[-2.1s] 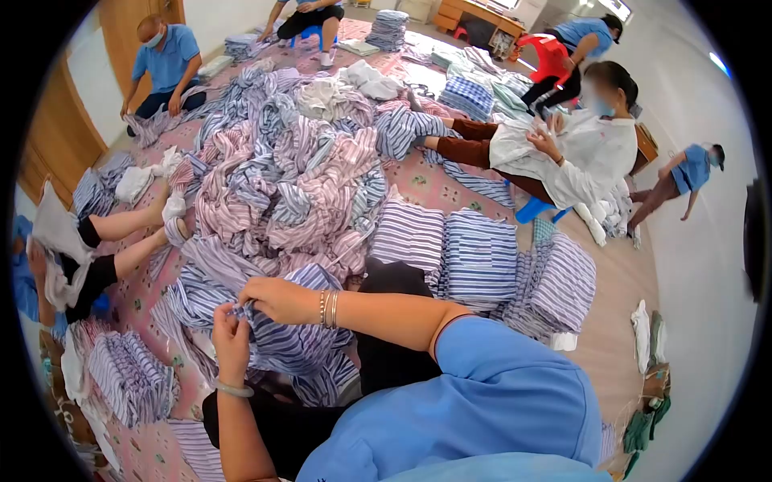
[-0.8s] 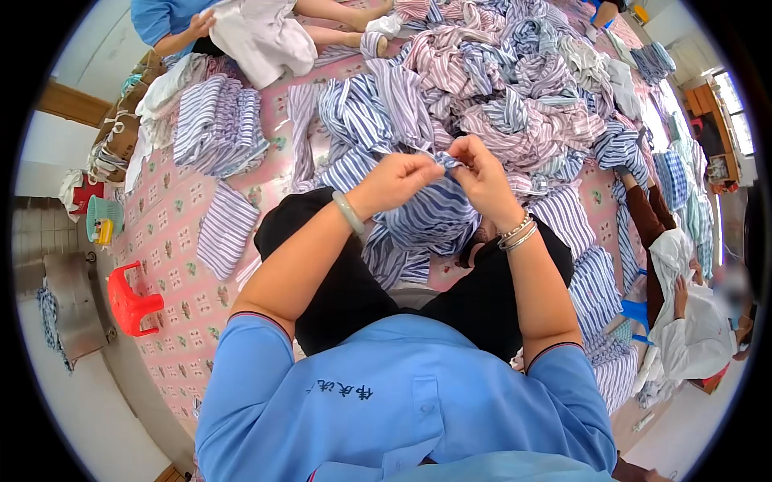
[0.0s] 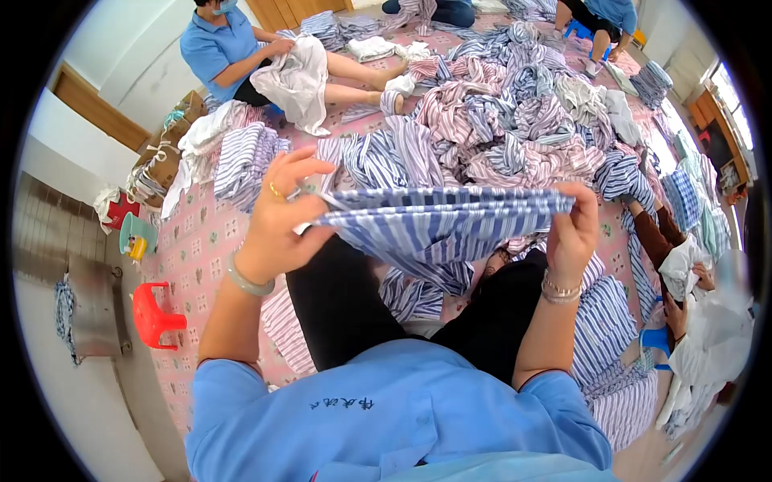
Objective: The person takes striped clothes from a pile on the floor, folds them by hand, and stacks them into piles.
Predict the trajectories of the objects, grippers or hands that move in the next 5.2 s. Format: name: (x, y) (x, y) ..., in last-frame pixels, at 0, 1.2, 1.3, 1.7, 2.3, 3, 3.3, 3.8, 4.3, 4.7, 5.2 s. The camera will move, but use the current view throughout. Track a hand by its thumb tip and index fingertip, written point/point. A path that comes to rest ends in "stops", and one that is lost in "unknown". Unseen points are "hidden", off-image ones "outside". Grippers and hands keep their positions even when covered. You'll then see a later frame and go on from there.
blue and white striped shirt: (440, 229) (503, 254) (488, 249) (523, 280) (531, 299) (475, 259) (458, 257) (517, 276) (498, 249) (523, 280) (538, 278)
left hand: (339, 225)/(332, 215) (397, 226)/(401, 209) (372, 199)/(378, 181) (414, 231)/(416, 227) (464, 285)/(464, 296) (332, 226)/(357, 221) (328, 187)/(347, 197) (415, 256)/(433, 267) (394, 228)/(408, 217) (373, 220)/(397, 233) (460, 208)/(475, 218)
right hand: (549, 196)/(555, 179) (643, 262)/(639, 229) (687, 294)/(683, 253) (705, 296)/(705, 258) (701, 288)/(703, 255) (671, 263)/(679, 237) (657, 253)/(660, 239) (715, 298)/(725, 269) (691, 307)/(732, 336) (676, 268)/(719, 293) (656, 316)/(709, 325)

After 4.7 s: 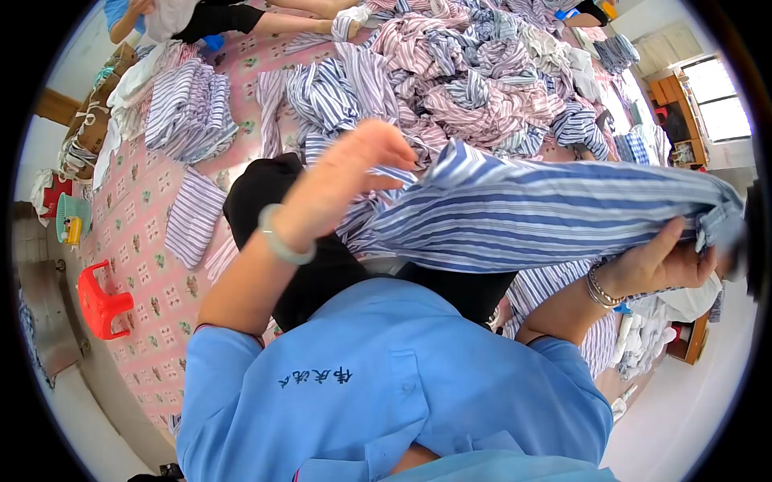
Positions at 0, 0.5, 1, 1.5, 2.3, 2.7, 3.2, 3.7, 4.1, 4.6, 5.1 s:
blue and white striped shirt: (531, 211) (560, 209) (575, 201) (612, 326) (375, 176) (397, 163) (414, 131) (417, 112) (436, 124) (431, 125) (420, 135)
left hand: (377, 134)/(399, 153) (457, 131)/(466, 144) (401, 153)/(413, 153) (292, 296)/(324, 307) (447, 145)/(463, 157) (315, 112)/(339, 110) (319, 78)/(329, 76) (321, 102)/(309, 89) (327, 93)/(361, 96) (312, 100)/(324, 93) (296, 112)/(319, 107)
right hand: (682, 217)/(714, 246) (678, 254)/(713, 269) (654, 249)/(703, 269) unknown

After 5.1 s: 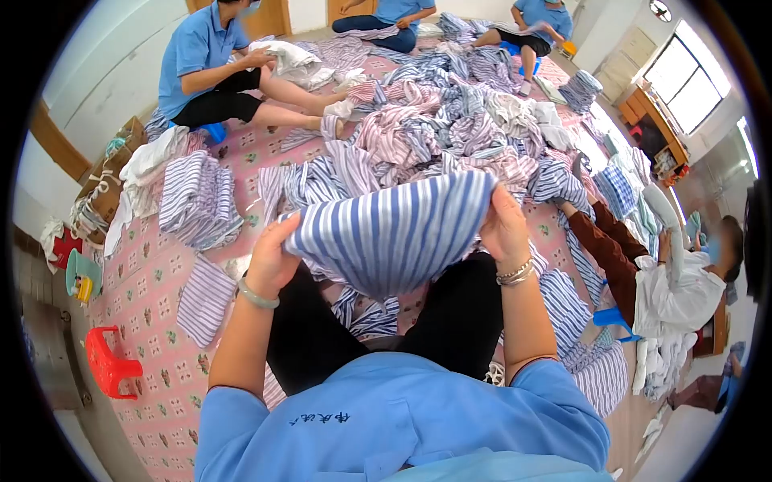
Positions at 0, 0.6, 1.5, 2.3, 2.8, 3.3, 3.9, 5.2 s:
blue and white striped shirt: (388, 229) (365, 241) (368, 240) (376, 243) (375, 275) (394, 210) (398, 260) (398, 308)
left hand: (293, 217)/(310, 212) (275, 203)/(294, 195) (267, 188)/(286, 194) (293, 213)/(272, 176) (300, 227)/(310, 209) (266, 105)/(263, 69) (310, 179)/(314, 153) (323, 244)/(335, 262)
right hand: (493, 189)/(477, 180) (466, 234)/(455, 222) (483, 221)/(474, 213) (471, 228)/(494, 182) (464, 240)/(462, 215) (553, 130)/(563, 85) (463, 184)/(463, 166) (467, 280)/(458, 290)

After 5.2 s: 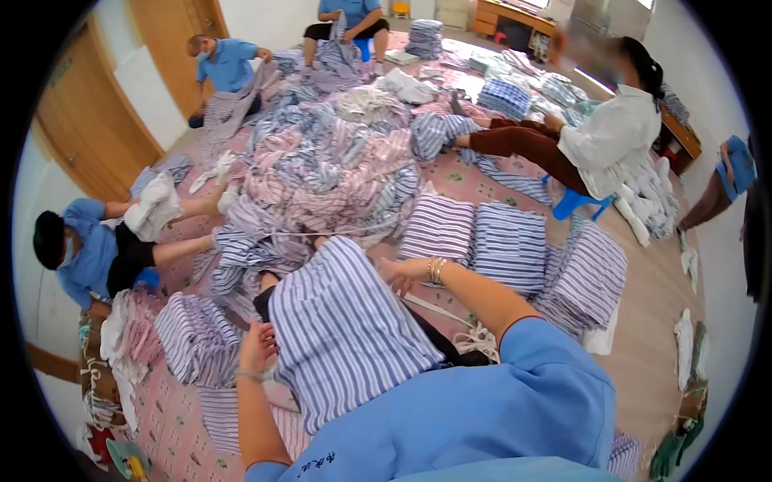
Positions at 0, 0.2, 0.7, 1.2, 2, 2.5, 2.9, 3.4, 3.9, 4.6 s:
blue and white striped shirt: (344, 331) (345, 329) (336, 322) (296, 291) (333, 323) (322, 325) (328, 326) (344, 285) (515, 222) (508, 236)
left hand: (253, 318)/(275, 326) (261, 307)/(279, 319) (258, 291)/(262, 285) (261, 371)/(261, 373) (275, 316)/(261, 311) (263, 333)/(253, 321) (262, 315)/(238, 305) (274, 334)/(257, 319) (310, 331)/(300, 318) (297, 331)/(287, 318)
right hand: (384, 272)/(389, 284) (363, 258)/(364, 279) (338, 246)/(334, 241) (360, 277)/(355, 275) (336, 277)/(340, 243) (297, 319)/(300, 300) (291, 281)/(295, 259) (343, 252)/(338, 239) (518, 190)/(521, 179) (471, 255)/(475, 246)

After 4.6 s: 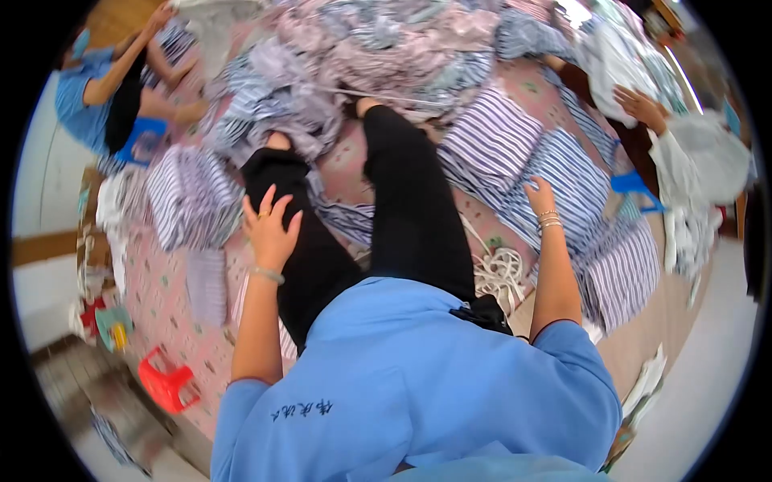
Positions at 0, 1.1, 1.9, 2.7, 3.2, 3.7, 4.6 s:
lilac striped drawstring trousers: (296, 84) (284, 81) (315, 287) (298, 218) (313, 211) (313, 213) (314, 179)
left hand: (294, 214)/(286, 197) (244, 207)/(240, 195) (317, 340)/(340, 326) (294, 230)/(296, 211) (303, 221)/(303, 212) (285, 232)/(289, 210) (238, 189)/(234, 185)
right hand: (523, 183)/(531, 175) (273, 70)/(277, 71) (362, 251)/(337, 185) (312, 224)/(305, 204) (321, 230)/(314, 196) (348, 220)/(331, 206) (386, 110)/(381, 98)

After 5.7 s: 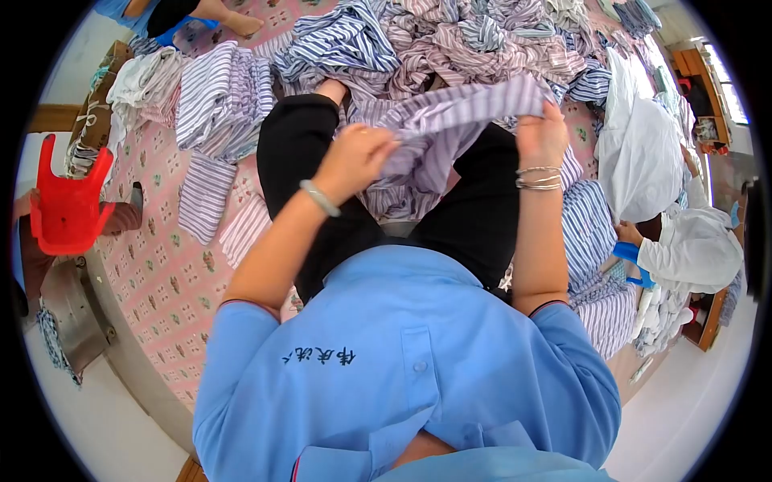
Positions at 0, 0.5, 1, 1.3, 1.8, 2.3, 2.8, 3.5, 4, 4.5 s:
lilac striped drawstring trousers: (434, 135) (401, 178) (376, 156) (370, 178) (440, 182) (458, 120) (470, 139) (428, 160) (461, 146) (355, 149)
left hand: (393, 149)/(390, 144) (393, 171)/(392, 166) (274, 106)/(279, 106) (279, 92)/(293, 86) (510, 263)/(540, 256) (507, 267)/(503, 266) (437, 103)/(432, 108) (454, 147)/(434, 154) (477, 305)/(453, 292) (231, 96)/(242, 94)
right hand: (545, 101)/(543, 84) (424, 174)/(425, 154) (456, 175)/(451, 162) (389, 260)/(372, 243) (396, 154)/(389, 149) (451, 143)/(442, 133) (380, 135)/(372, 125) (399, 142)/(394, 133) (399, 141)/(393, 133) (485, 131)/(480, 125)

